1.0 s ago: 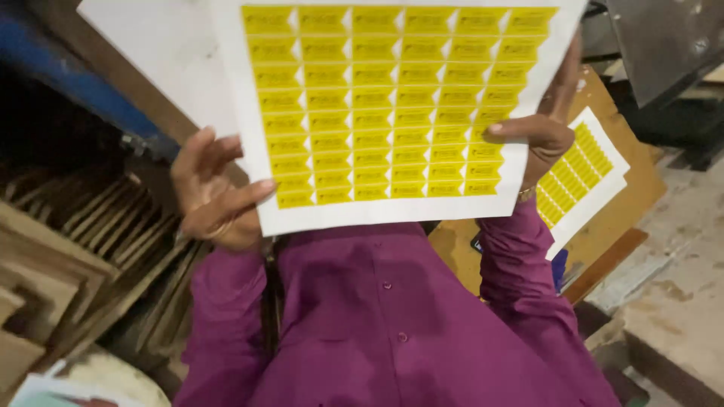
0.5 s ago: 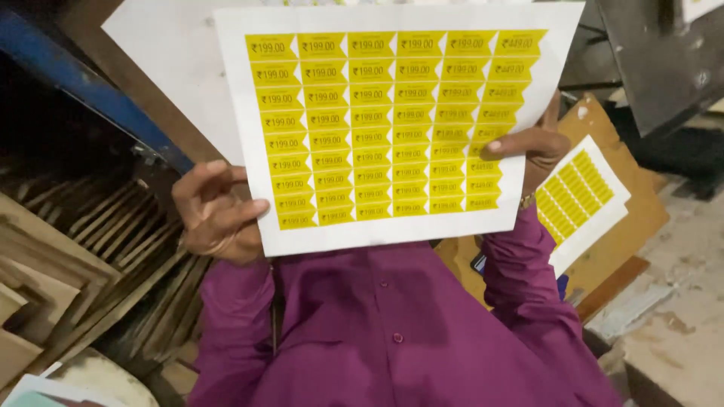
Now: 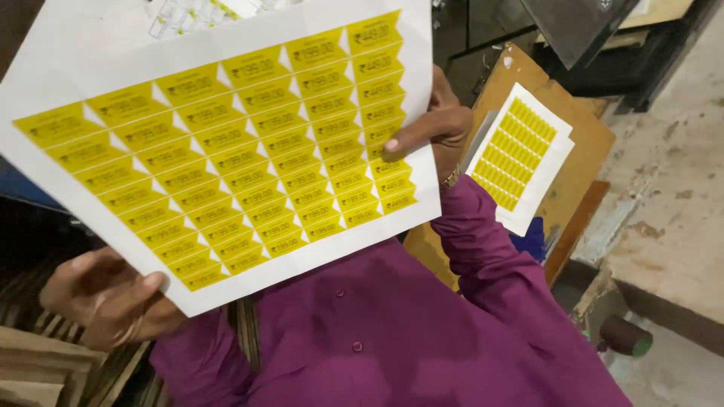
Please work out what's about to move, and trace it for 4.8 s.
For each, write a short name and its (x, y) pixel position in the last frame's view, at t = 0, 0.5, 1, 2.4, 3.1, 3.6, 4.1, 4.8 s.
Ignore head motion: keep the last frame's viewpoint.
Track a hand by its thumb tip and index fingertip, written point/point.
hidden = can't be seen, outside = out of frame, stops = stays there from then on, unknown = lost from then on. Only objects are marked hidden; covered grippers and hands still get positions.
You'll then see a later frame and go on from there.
white sheet of yellow price stickers: (269, 167) (268, 164) (251, 171) (256, 169) (269, 144) (275, 135) (267, 115) (259, 121)
left hand: (163, 288)/(154, 275) (165, 282)/(150, 275) (160, 311)/(144, 295) (177, 301)/(161, 287) (209, 240)/(206, 220) (260, 193)/(258, 190) (260, 206)/(264, 203) (265, 202)/(266, 199)
right hand: (379, 148)/(390, 143) (370, 150)/(380, 140) (372, 148)/(349, 130) (366, 145)/(372, 135) (359, 129)/(364, 120) (347, 146)/(334, 124) (267, 216)/(256, 207) (270, 203)/(268, 196)

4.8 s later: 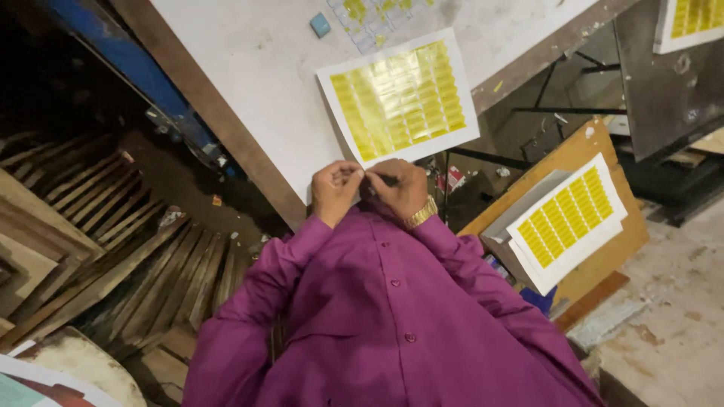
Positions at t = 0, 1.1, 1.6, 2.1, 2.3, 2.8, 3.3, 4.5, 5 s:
white sheet of yellow price stickers: (398, 99) (409, 109) (413, 104) (405, 107) (402, 107) (391, 107) (389, 110) (395, 112) (395, 114)
left hand: (361, 173)/(362, 171) (376, 170)/(375, 162) (374, 168)/(375, 158) (370, 172)/(369, 167) (357, 171)/(355, 167) (318, 167)/(310, 155) (345, 165)/(340, 152) (348, 163)/(339, 138) (347, 167)/(339, 143)
right hand: (371, 175)/(372, 168) (389, 168)/(384, 166) (385, 168)/(382, 167) (377, 173)/(377, 169) (375, 166)/(377, 163) (361, 141)/(363, 138) (381, 126)/(384, 120) (392, 123)/(392, 127) (410, 116)/(406, 118)

